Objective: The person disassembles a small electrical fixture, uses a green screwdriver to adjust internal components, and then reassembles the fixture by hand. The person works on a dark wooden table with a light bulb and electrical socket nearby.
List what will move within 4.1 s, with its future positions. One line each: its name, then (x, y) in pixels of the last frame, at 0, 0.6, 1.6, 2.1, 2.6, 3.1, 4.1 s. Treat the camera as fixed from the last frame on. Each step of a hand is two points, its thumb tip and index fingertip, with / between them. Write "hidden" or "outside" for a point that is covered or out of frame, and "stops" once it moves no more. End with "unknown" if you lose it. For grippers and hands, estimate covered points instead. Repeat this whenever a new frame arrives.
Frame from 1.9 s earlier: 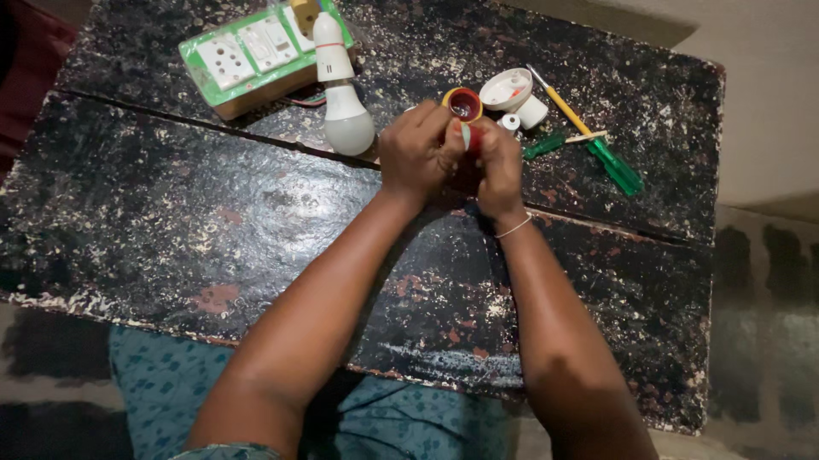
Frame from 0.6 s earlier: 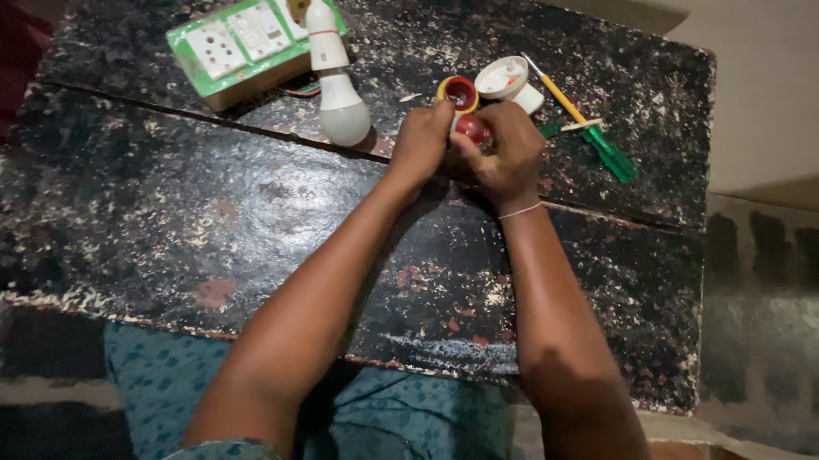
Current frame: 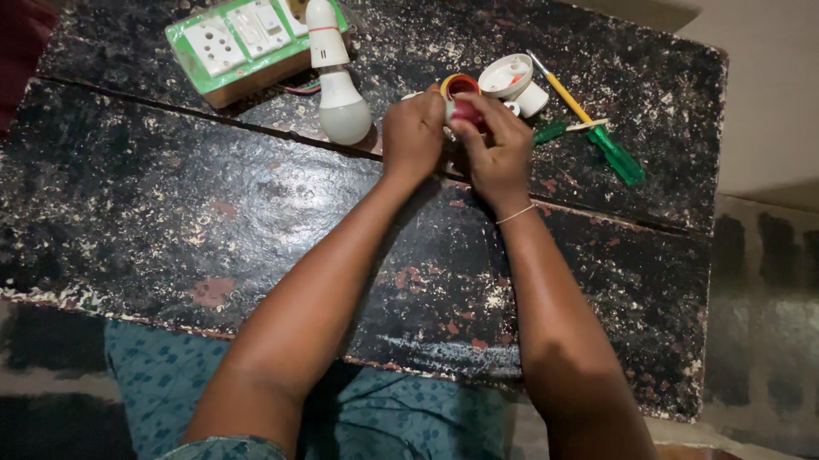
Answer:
grey lamp holder core: (449, 112) (444, 110) (431, 106) (446, 96) (478, 94) (493, 108) (489, 108)
small red holder cap: (467, 114) (462, 112) (466, 122) (468, 132) (470, 142) hidden hidden
left hand: (438, 86)/(437, 113) (431, 86)/(430, 118) (419, 89)/(445, 108) (430, 73)/(449, 107) (461, 102)/(480, 97) (483, 123)/(493, 92) (480, 119)/(486, 92)
right hand: (454, 121)/(461, 98) (452, 119)/(457, 96) (457, 132)/(461, 116) (457, 143)/(458, 121) (499, 119)/(507, 93) (496, 122)/(505, 98) (513, 111)/(499, 92)

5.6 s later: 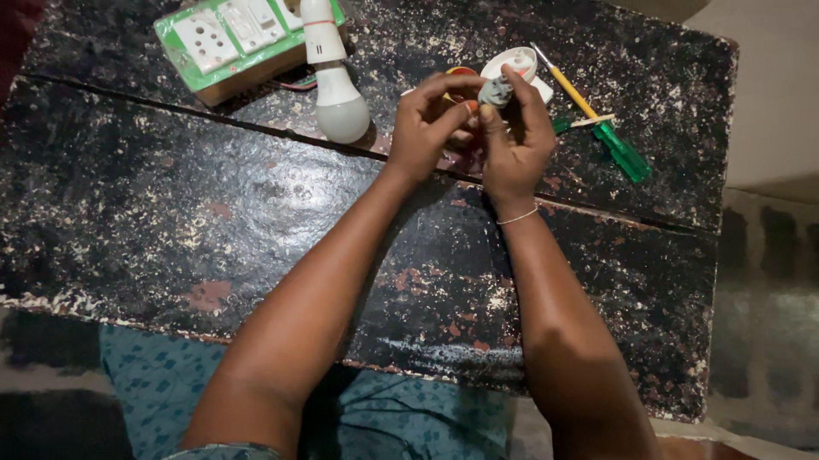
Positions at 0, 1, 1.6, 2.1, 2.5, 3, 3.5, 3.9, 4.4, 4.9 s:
grey lamp holder core: (495, 92) (479, 85) (484, 91) (486, 95) (492, 102) (484, 96) (454, 76) (462, 84) (458, 99) (463, 107)
short green screwdriver with bare metal shaft: (558, 126) (558, 126) (558, 126) (558, 126) (558, 126) (558, 126) (558, 126) (534, 140) (559, 114) (553, 104)
left hand: (470, 105)/(481, 84) (469, 95)/(471, 72) (473, 99)/(477, 72) (483, 109)/(488, 73) (493, 117)/(495, 81) (491, 115)/(485, 70) (461, 89)/(456, 54) (471, 96)/(460, 66) (470, 111)/(460, 77) (474, 121)/(465, 85)
right hand: (482, 104)/(505, 69) (478, 104)/(495, 77) (481, 110)/(495, 84) (484, 113)/(499, 89) (493, 113)/(504, 92) (487, 111)/(500, 87) (581, 126)/(557, 110) (519, 124)/(551, 149) (574, 112)/(617, 101) (560, 122)/(637, 109)

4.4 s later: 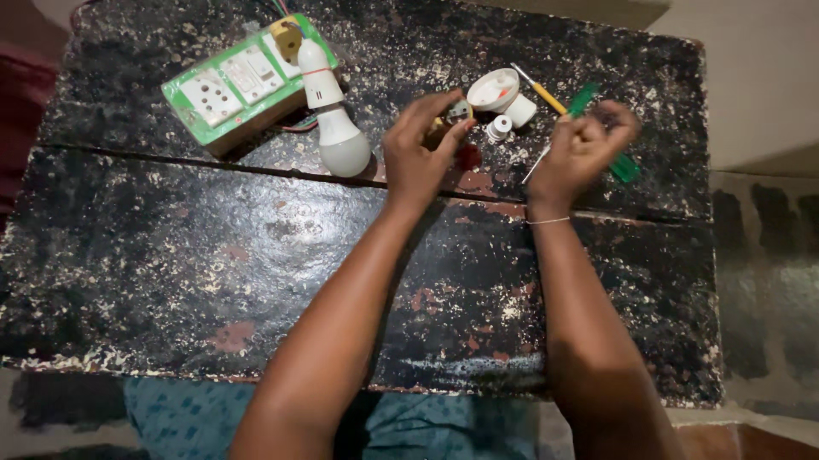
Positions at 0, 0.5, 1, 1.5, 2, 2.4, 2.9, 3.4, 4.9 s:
short green screwdriver with bare metal shaft: (566, 125) (572, 139) (536, 132) (535, 130) (528, 130) (526, 129) (527, 128) (528, 127) (527, 121)
left hand: (470, 123)/(458, 91) (474, 132)/(464, 98) (470, 128)/(455, 97) (465, 126)/(451, 98) (458, 128)/(450, 96) (457, 129)/(450, 92) (460, 129)/(450, 90) (459, 128)/(450, 89) (449, 129)/(445, 91)
right hand: (570, 113)/(611, 99) (561, 127)/(634, 108) (529, 139)/(604, 131) (529, 136)/(601, 127) (521, 135)/(588, 122) (519, 134)/(585, 119) (519, 132)/(584, 118) (521, 131)/(585, 120) (518, 121)/(585, 105)

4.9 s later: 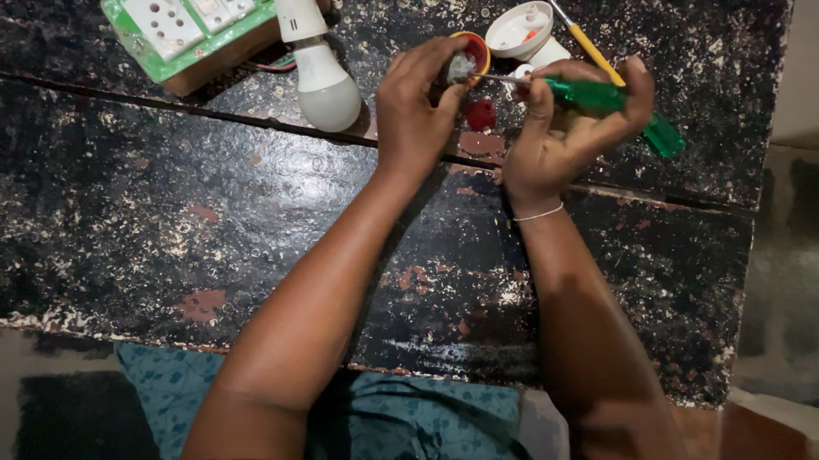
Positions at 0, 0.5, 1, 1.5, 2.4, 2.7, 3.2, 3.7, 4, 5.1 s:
short green screwdriver with bare metal shaft: (554, 88) (543, 90) (526, 97) (556, 108) (540, 108) (540, 107) (543, 106) (542, 105) (541, 100) (559, 106)
left hand: (460, 86)/(458, 37) (459, 87)/(457, 46) (459, 91)/(467, 43) (477, 81)/(458, 63) (470, 79)/(452, 66) (471, 81)/(452, 68) (471, 80)/(453, 67) (468, 79)/(451, 67) (462, 79)/(448, 47) (473, 82)/(474, 54)
right hand: (544, 84)/(632, 70) (531, 85)/(585, 86) (508, 100)/(559, 107) (546, 106)/(600, 114) (528, 109)/(581, 114) (528, 108)/(581, 113) (532, 105)/(586, 109) (530, 101)/(585, 103) (530, 96)/(586, 96) (551, 101)/(603, 110)

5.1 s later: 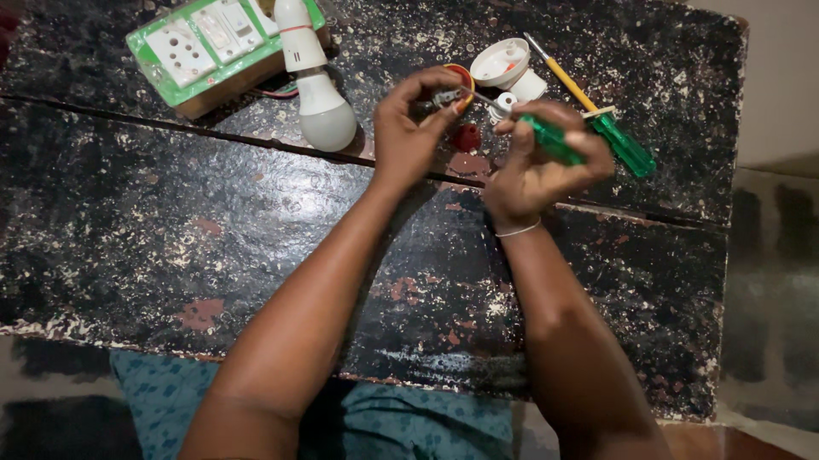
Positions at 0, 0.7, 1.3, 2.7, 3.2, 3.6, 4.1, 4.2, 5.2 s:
grey lamp holder core: (447, 97) (445, 93) (446, 96) (433, 86) (440, 94) stops
short green screwdriver with bare metal shaft: (531, 125) (535, 123) (531, 124) (530, 121) (521, 118) (519, 121) (513, 118) (509, 114) (514, 125)
left hand: (458, 107)/(457, 82) (465, 108)/(447, 63) (467, 107)/(455, 73) (450, 95)/(438, 62) (459, 103)/(447, 77) (460, 103)/(446, 78) (457, 105)/(447, 81) (455, 103)/(444, 79) (457, 103)/(443, 73)
right hand: (524, 121)/(570, 128) (533, 120)/(589, 126) (520, 122)/(575, 128) (520, 115)/(575, 115) (511, 116)/(566, 118) (505, 118)/(561, 116) (497, 115)/(548, 110) (495, 112)/(544, 107) (503, 120)/(554, 117)

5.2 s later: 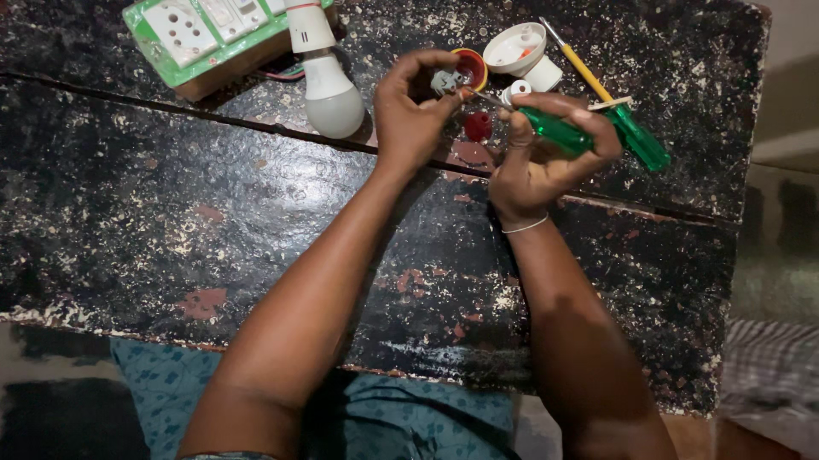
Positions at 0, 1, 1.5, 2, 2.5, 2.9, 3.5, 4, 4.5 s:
short green screwdriver with bare metal shaft: (531, 118) (520, 120) (518, 117) (523, 109) (526, 114) (522, 112) (512, 108) (504, 109) hidden
left hand: (468, 93)/(454, 60) (463, 93)/(452, 62) (462, 95)/(453, 64) (455, 90)/(444, 62) (459, 89)/(447, 64) (459, 90)/(447, 66) (450, 88)/(443, 68) (444, 96)/(444, 71) (440, 100)/(447, 69)
right hand: (519, 112)/(574, 111) (505, 114)/(555, 111) (500, 116)/(551, 107) (511, 100)/(560, 96) (515, 109)/(564, 102) (514, 109)/(558, 103) (503, 106)/(542, 98) (492, 110)/(531, 106) (463, 129)/(494, 137)

